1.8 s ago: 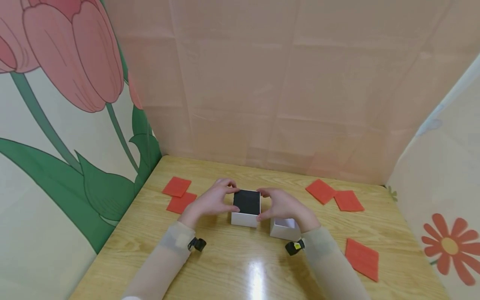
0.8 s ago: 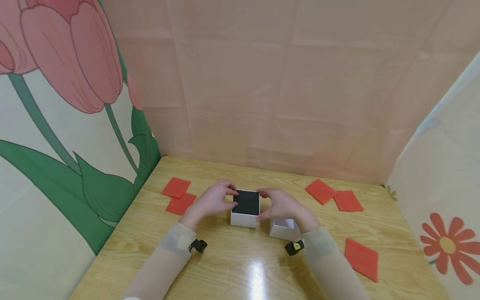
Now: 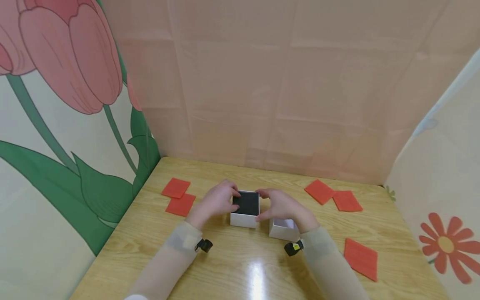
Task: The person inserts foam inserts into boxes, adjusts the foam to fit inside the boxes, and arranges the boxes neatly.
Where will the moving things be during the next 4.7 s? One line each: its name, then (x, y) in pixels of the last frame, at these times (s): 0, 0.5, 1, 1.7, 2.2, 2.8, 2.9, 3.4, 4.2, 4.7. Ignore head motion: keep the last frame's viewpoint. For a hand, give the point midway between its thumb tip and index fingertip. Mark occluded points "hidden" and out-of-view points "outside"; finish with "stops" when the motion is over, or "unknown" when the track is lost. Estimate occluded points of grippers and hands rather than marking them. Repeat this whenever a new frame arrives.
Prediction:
left hand: (249, 203) (261, 204) (265, 205) (265, 208) (264, 207) (264, 207) (263, 207) (260, 201) (216, 202) (191, 196)

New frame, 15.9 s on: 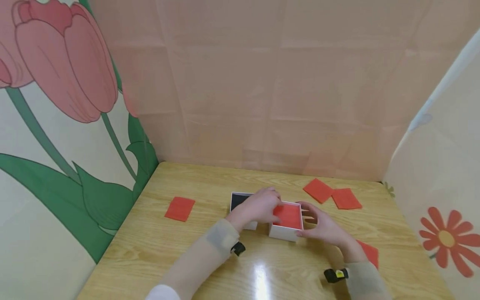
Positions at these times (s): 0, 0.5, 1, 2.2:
left hand: (290, 217) (288, 217) (289, 218) (302, 223)

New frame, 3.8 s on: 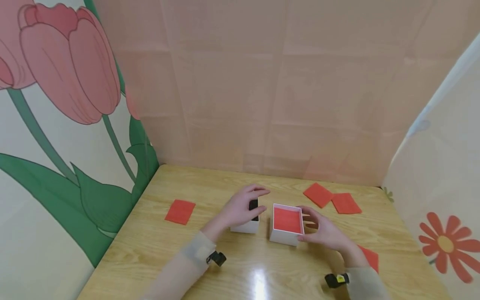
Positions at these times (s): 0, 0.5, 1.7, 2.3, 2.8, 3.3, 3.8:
left hand: (277, 200) (241, 202) (183, 212) stops

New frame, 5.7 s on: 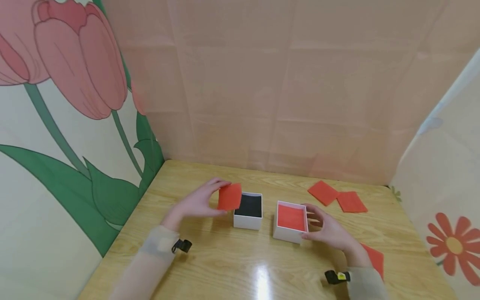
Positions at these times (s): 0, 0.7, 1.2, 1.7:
red foam square: (229, 197) (261, 206) (281, 210) (292, 214)
left hand: (237, 198) (269, 207) (289, 211) (300, 215)

